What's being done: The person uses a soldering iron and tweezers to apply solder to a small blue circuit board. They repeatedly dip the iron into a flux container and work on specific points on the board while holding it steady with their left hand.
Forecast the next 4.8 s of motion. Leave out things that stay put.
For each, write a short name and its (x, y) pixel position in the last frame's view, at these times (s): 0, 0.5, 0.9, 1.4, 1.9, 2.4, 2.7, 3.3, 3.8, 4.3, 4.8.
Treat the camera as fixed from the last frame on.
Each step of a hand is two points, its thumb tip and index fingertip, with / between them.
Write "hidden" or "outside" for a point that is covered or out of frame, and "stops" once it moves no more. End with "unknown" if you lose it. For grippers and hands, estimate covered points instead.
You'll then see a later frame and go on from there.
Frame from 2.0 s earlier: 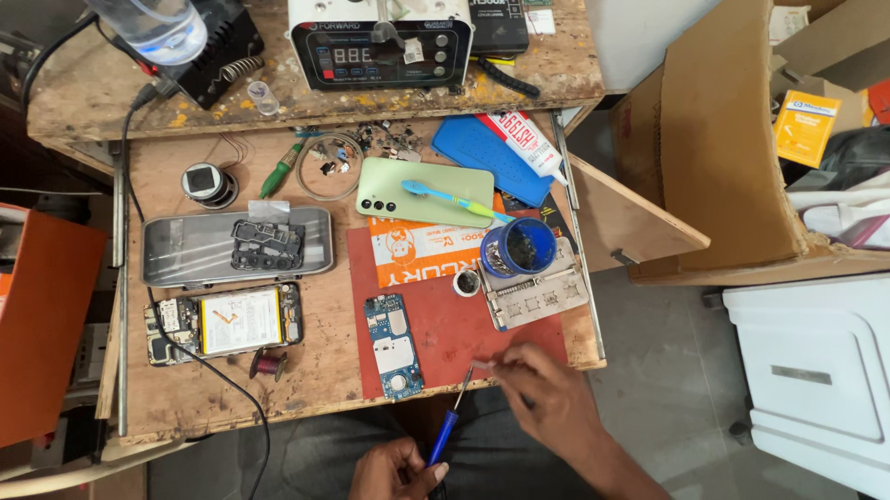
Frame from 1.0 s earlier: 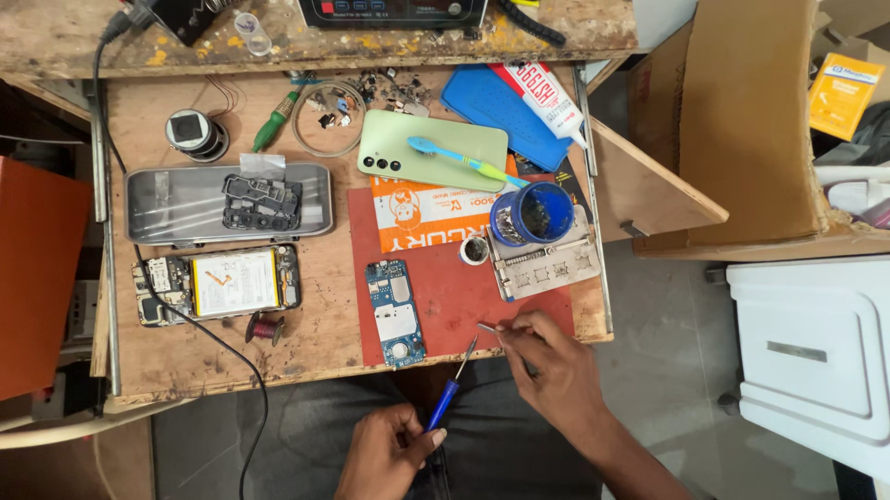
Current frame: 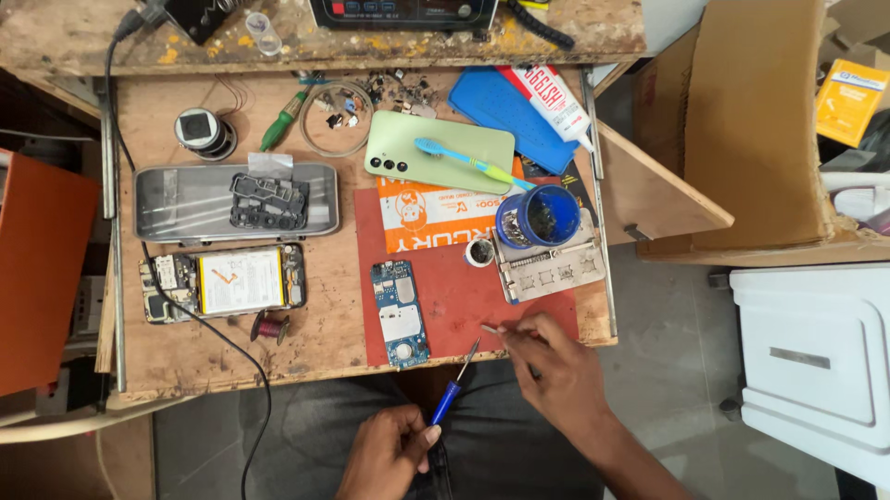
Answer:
blue-handled soldering iron: (451, 394) (454, 392) (448, 379) (487, 393) (489, 371) (477, 358) (486, 362) (447, 379) (492, 395) (468, 403) (530, 382)
metal tweezers: (499, 332) (527, 318) (543, 310) stops
small spool of dark red wire: (270, 328) (270, 328) (270, 328) (270, 328) (260, 319) (332, 376) (359, 401) (334, 412) (313, 406) (330, 425) (314, 406)
left hand: (435, 428)/(417, 450) (441, 430)/(421, 451) (443, 431)/(430, 450) (340, 373)/(300, 374) (289, 321)/(219, 308) (352, 385)/(341, 350) (373, 410)/(374, 387) (374, 405)/(361, 407) (345, 381)/(339, 394) (361, 389)/(355, 395) (338, 366)/(335, 375)
right hand: (510, 349)/(505, 338) (533, 330)/(526, 319) (481, 391)/(476, 383) (454, 395)/(473, 389) (445, 375)/(479, 372) (414, 361)/(423, 345) (410, 374)/(436, 362) (416, 388)/(422, 384) (414, 419)/(439, 400) (416, 405)/(422, 395) (440, 391)/(471, 375)

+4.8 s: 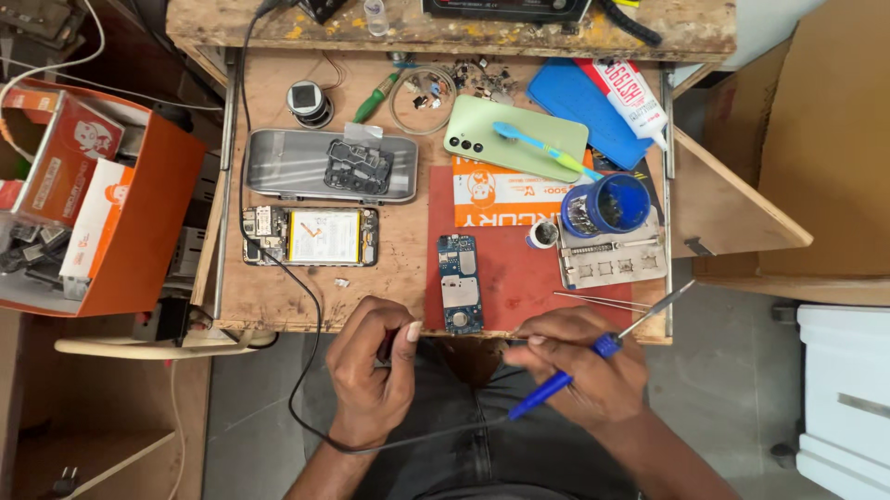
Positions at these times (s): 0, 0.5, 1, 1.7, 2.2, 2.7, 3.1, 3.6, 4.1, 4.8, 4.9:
blue-handled soldering iron: (595, 353) (563, 367) (576, 387) (574, 357) (569, 358) (567, 357) (559, 358) (640, 357) (649, 321) (758, 337) (700, 350)
metal tweezers: (605, 301) (605, 301) (605, 301) (605, 301) (605, 301) (605, 301) (605, 301) (605, 301) (606, 301) (727, 348) (632, 344)
small spool of dark red wire: (385, 350) hidden hidden hidden hidden hidden hidden hidden (384, 369) (366, 391) (361, 389)
left hand: (411, 317)/(406, 325) (440, 331)/(433, 335) (457, 335)/(445, 337) (485, 360)/(482, 340) (476, 360)/(473, 356) (488, 372)/(477, 342) (488, 372)/(482, 356) (476, 358)/(468, 354) (420, 324)/(410, 323) (399, 336)/(388, 337) (399, 335)/(388, 336)
right hand: (504, 352)/(537, 339) (464, 377)/(513, 367) (485, 362)/(532, 388) (495, 357)/(538, 382) (492, 357)/(529, 374) (494, 362)/(534, 381) (505, 373)/(528, 375) (570, 360)/(583, 354) (631, 332)/(618, 314) (666, 317)/(686, 316) (616, 340)/(637, 336)

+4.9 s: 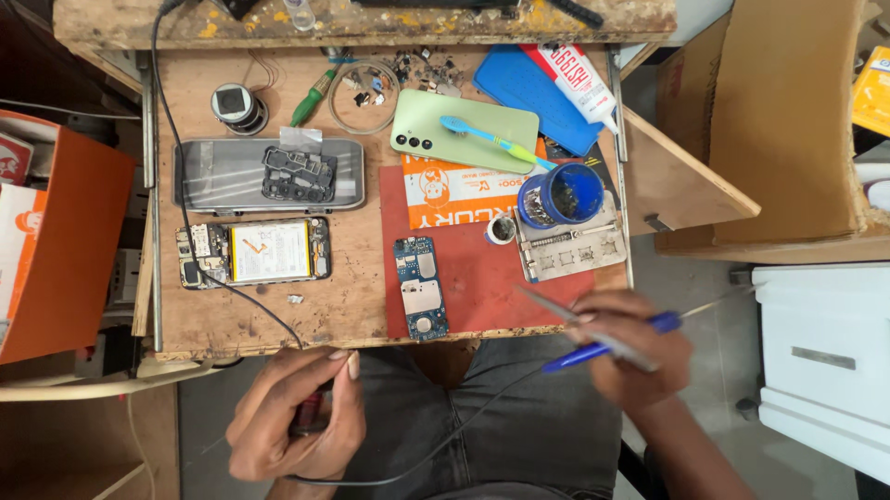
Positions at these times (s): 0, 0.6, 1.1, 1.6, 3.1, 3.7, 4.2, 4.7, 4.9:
blue-handled soldering iron: (651, 328) (553, 392) (552, 388) (544, 393) (572, 425) (575, 425) (578, 423) (577, 427) (584, 423)
metal tweezers: (587, 328) (508, 365) (508, 357) (503, 363) (502, 394) (510, 396) (510, 398) (509, 400) (515, 395)
small spool of dark red wire: (309, 411) (379, 359) (369, 356) (370, 355) (402, 366) stops
left hand: (348, 346)/(336, 350) (418, 334)/(417, 335) (409, 330)/(409, 334) (409, 331)/(409, 333) (444, 349)/(444, 349) stops
right hand: (573, 324)/(592, 319) (512, 378)/(518, 373) (511, 373)/(519, 370) (506, 375)/(515, 373) (511, 415)/(508, 411) (517, 412)/(517, 403) (515, 415)/(512, 408) (513, 410)/(521, 409) (522, 407)/(518, 399)

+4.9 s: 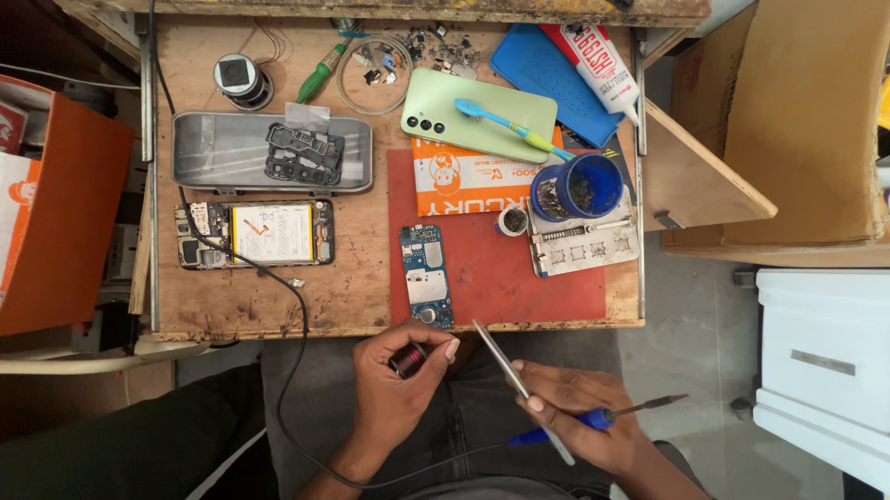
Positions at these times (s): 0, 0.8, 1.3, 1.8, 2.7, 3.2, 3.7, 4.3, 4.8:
blue-handled soldering iron: (591, 421) (595, 294) (566, 315) (504, 280) (490, 285) (486, 288) (481, 287) stops
metal tweezers: (523, 390) (566, 284) (578, 267) stops
small spool of dark red wire: (409, 360) (380, 308) (388, 270) stops
left hand: (452, 343)/(450, 344) (406, 286)/(400, 279) (410, 253)/(403, 251) stops
right hand: (528, 402)/(524, 394) (571, 304)/(564, 282) (543, 362)/(540, 302) (497, 293)/(491, 255) (478, 274)/(491, 267) (475, 277)/(486, 268) (462, 282)/(483, 268) (471, 273)/(483, 264) (469, 271)/(482, 263)

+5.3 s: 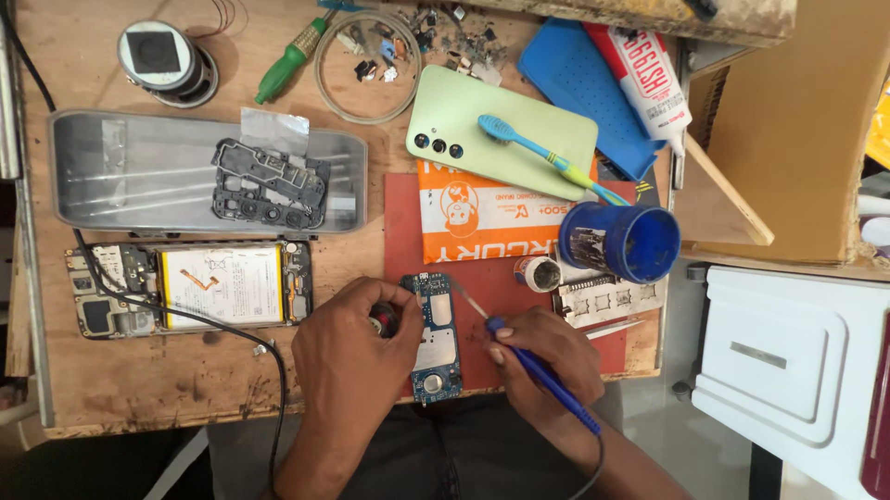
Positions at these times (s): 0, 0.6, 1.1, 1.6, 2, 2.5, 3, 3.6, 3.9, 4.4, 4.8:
blue-handled soldering iron: (517, 350) (542, 362) (542, 362) (561, 348) (553, 342) (537, 342) (533, 348) (538, 346) (531, 345) (526, 343) (523, 343)
small spool of dark red wire: (382, 319) (417, 374) (413, 380) (395, 366) (376, 321) (383, 318) stops
left hand: (416, 302)/(403, 303) (455, 360)/(447, 354) (458, 374)/(448, 366) (431, 348)/(425, 344) (409, 302)/(400, 300) (416, 304)/(406, 302) (414, 307)/(404, 308) stops
right hand: (494, 338)/(509, 327) (477, 391)/(479, 373) (489, 392)/(506, 381) (507, 369)/(527, 367) (537, 409)/(522, 348) (532, 338)/(531, 324) (523, 338)/(532, 328) (527, 334)/(541, 329) (515, 327)/(527, 326) (512, 325)/(522, 323) (508, 323)/(518, 323)

